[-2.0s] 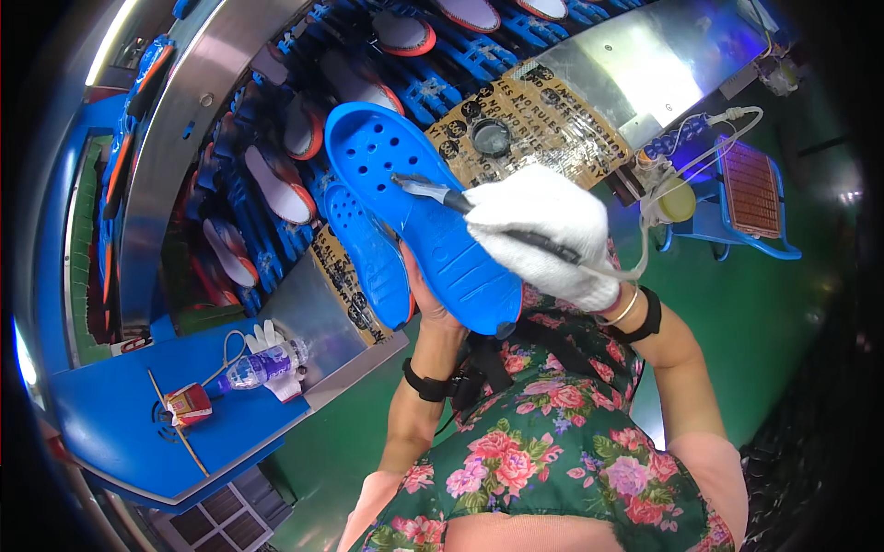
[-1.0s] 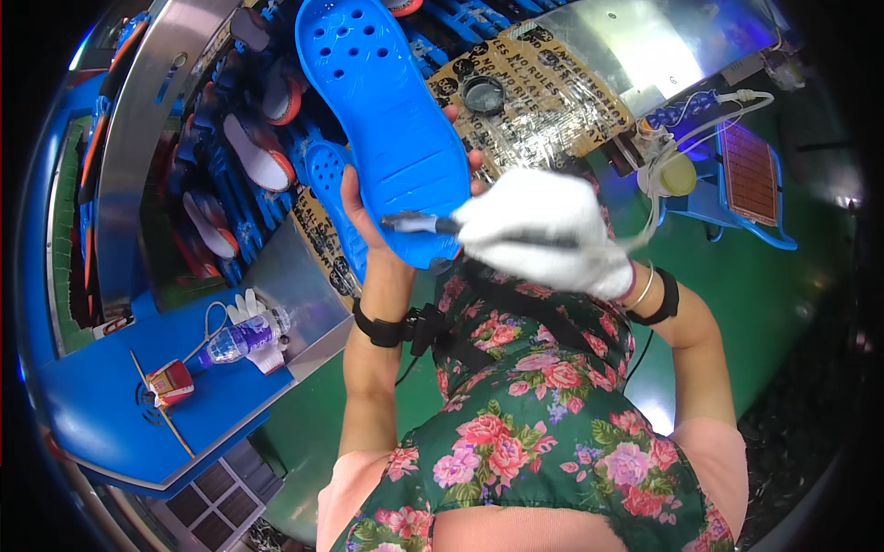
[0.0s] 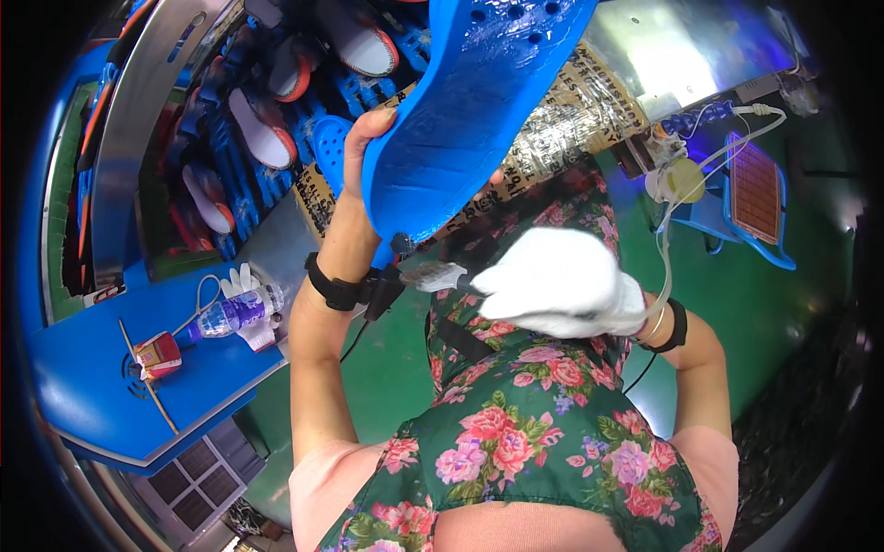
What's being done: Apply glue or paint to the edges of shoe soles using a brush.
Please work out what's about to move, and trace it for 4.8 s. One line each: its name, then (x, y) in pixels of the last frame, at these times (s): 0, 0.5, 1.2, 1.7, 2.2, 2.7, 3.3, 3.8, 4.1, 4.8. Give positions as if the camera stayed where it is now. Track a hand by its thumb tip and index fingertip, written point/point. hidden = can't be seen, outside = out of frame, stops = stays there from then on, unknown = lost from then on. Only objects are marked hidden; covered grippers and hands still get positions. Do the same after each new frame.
glue brush with tube: (490, 287) (489, 247) (636, 124) (519, 136) (554, 119) (568, 136) (623, 106) (548, 109) (531, 71) (526, 115)
blue shoe sole with orange trim: (463, 110) (439, 87) (299, 69) hidden hidden hidden hidden hidden hidden hidden
blue shoe sole with orange trim: hidden hidden hidden hidden hidden hidden outside (500, 160) (500, 161) (468, 159)
left hand: (381, 108)/(483, 90) (370, 101)/(468, 88) (186, 190)/(351, 28) unknown
right hand: (510, 307)/(493, 295) (500, 254)/(498, 233) (644, 146)/(647, 122) (537, 136)/(530, 123) (560, 120)/(556, 109) (574, 137)/(569, 122) (633, 109)/(626, 89) (555, 123)/(554, 95) (531, 104)/(525, 71) (519, 154)/(518, 135)

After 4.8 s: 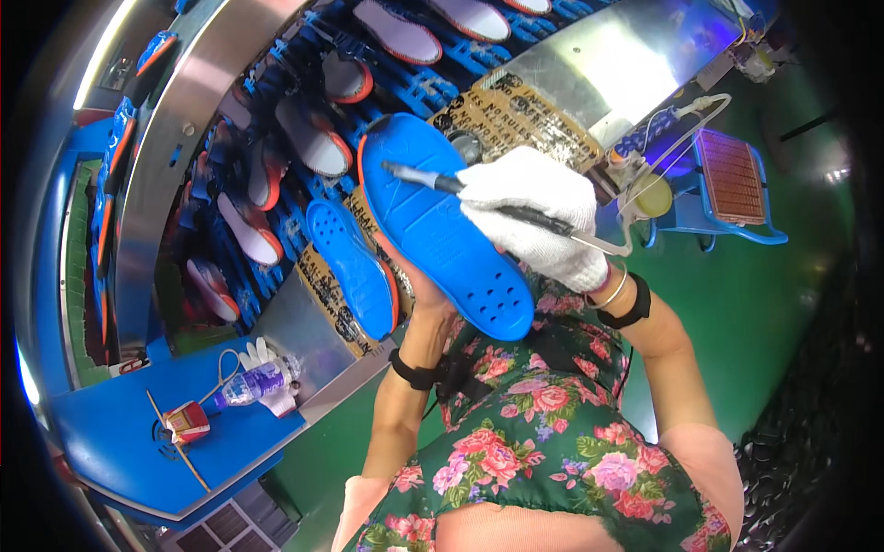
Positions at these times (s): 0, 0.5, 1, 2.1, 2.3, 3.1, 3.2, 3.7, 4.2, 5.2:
glue brush with tube: (472, 193) (462, 272) (479, 258) (475, 297) (474, 296) (490, 221) (482, 213) (450, 172) (448, 238) (460, 299)
blue shoe sole with orange trim: (442, 230) (423, 221) (398, 217) (430, 203) (437, 209) (416, 265) (422, 254) (455, 229) (433, 221) (395, 188)
left hand: (369, 234)/(423, 187) (358, 237)/(419, 199) (336, 227)/(427, 187) (352, 175)/(456, 174) (364, 167)/(456, 174) (354, 283)/(425, 246) (361, 284)/(433, 236) (403, 256)/(467, 220) (394, 244)/(450, 205) (344, 214)/(436, 159)
right hand: (474, 227)/(468, 213) (474, 287)/(461, 277) (481, 282)/(473, 269) (486, 318)/(474, 317) (486, 311)/(478, 305) (506, 224)/(494, 208) (502, 219)/(490, 197) (464, 206)/(441, 185) (464, 254)/(453, 236) (470, 312)/(457, 300)

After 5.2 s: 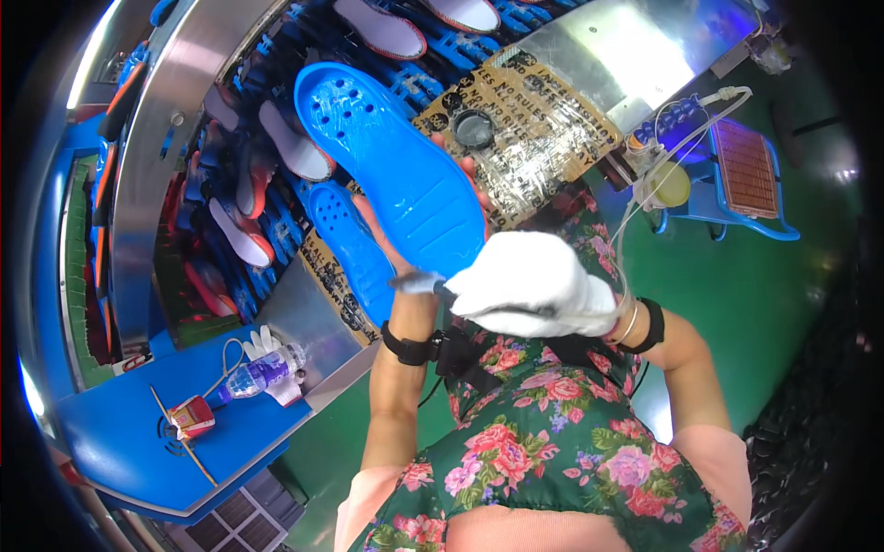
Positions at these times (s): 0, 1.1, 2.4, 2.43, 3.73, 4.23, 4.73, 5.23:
glue brush with tube: (467, 294) (478, 311) (493, 176) (496, 151) (516, 209) (526, 197) (563, 175) (578, 173)
blue shoe sole with orange trim: (395, 172) (441, 169) (431, 178) (431, 181) (133, 47) (133, 48) stops
left hand: (341, 202)/(440, 140) (382, 171)/(454, 152) (375, 179)/(456, 160) (379, 182)/(461, 162) (107, 111)/(175, 40) outside unknown
right hand: (478, 307)/(464, 296) (502, 324)/(493, 318) (502, 197)/(498, 180) (503, 170)/(500, 152) (523, 208)/(517, 196) (532, 195)/(524, 186) (569, 173)/(562, 162) (585, 171)/(581, 161)

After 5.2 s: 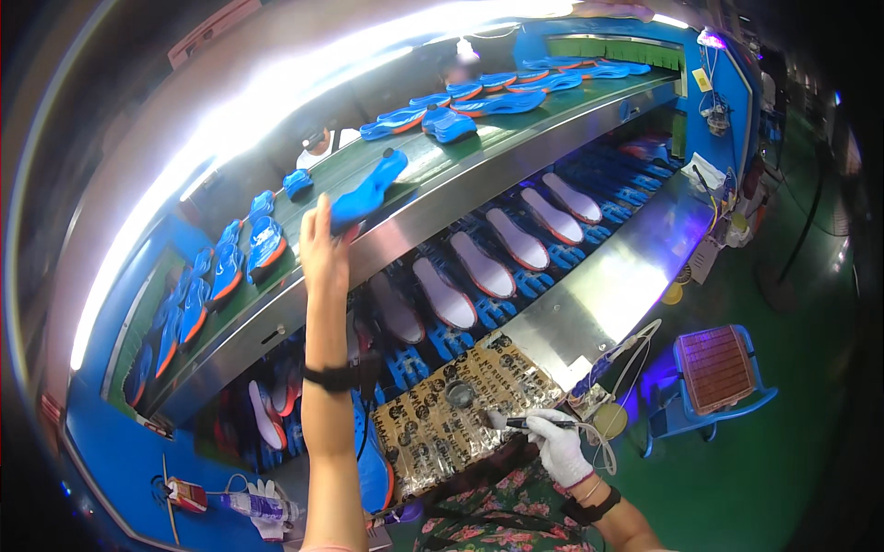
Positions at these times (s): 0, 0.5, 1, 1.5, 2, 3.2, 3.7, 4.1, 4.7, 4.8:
glue brush with tube: (528, 422) (507, 415) (428, 417) (409, 452) (419, 425) (429, 481) (434, 490) (437, 503) (447, 496) (464, 476)
blue shoe sole with orange trim: (362, 197) (385, 388) (416, 445) (432, 450) (418, 453) (384, 434) (383, 428) (396, 428) (423, 433) (419, 428)
left hand: (324, 203)/(327, 205) (385, 406)/(401, 385) (369, 441)/(427, 417) (383, 450)/(429, 428) (365, 449)/(412, 426) (337, 438)/(405, 417) (332, 428)/(397, 412) (345, 411)/(415, 404) (378, 400)/(444, 414) (375, 402)/(436, 405)
right hand: (532, 421)/(530, 414) (521, 417)/(515, 404) (432, 428)/(430, 412) (416, 464)/(402, 454) (422, 446)/(416, 436) (432, 488)/(426, 480) (437, 501)/(429, 493) (446, 513)/(436, 507) (454, 501)/(451, 494) (472, 481)/(468, 474)

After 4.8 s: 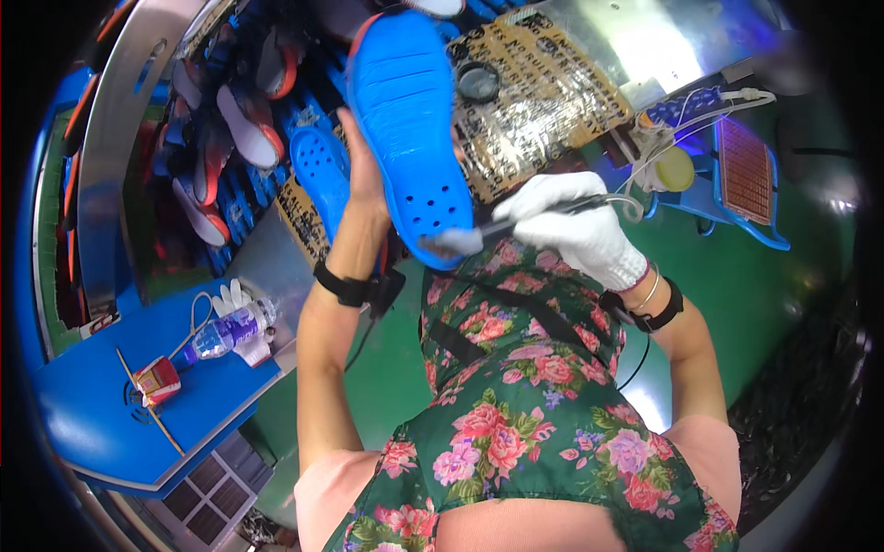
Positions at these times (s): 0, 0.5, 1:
glue brush with tube: (508, 224) (510, 171) (487, 127)
blue shoe sole with orange trim: (412, 141) (416, 209) (437, 189)
left hand: (335, 112)/(436, 103) (342, 219)/(420, 186) (378, 217)/(481, 175)
right hand: (522, 233)/(515, 220) (526, 170)/(513, 154) (495, 151)/(490, 123)

